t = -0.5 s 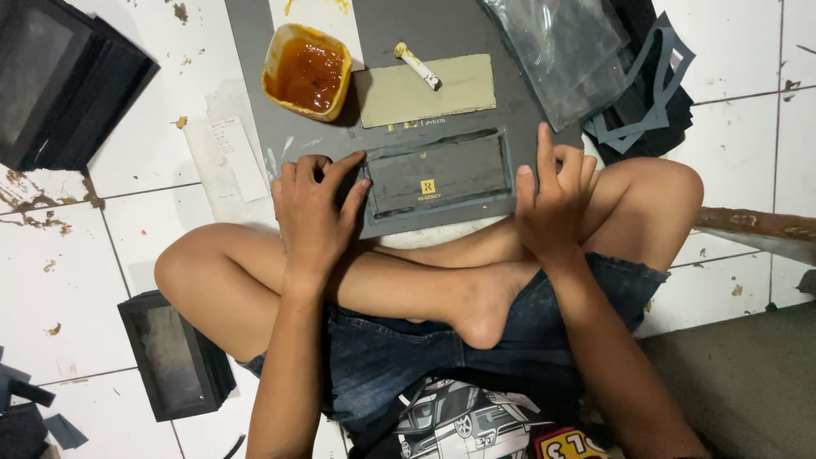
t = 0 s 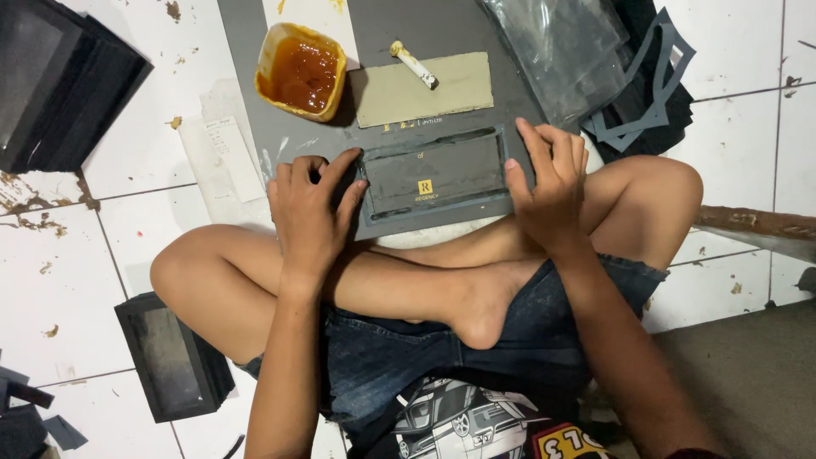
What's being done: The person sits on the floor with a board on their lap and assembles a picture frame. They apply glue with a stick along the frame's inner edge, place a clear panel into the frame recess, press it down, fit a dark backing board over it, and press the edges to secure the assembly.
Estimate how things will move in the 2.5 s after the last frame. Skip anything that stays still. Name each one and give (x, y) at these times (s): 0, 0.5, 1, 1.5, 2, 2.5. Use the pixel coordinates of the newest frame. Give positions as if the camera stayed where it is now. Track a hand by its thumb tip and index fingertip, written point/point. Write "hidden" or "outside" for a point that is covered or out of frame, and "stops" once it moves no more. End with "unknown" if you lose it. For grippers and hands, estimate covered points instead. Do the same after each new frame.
left hand: (365, 180)/(359, 151) (369, 204)/(363, 159) (366, 222)/(360, 157) (371, 213)/(363, 161) (369, 215)/(360, 161) (366, 196)/(357, 160)
right hand: (505, 160)/(515, 119) (499, 172)/(497, 138) (508, 191)/(499, 139) (474, 205)/(482, 155) (460, 188)/(477, 136) (482, 166)/(475, 116)

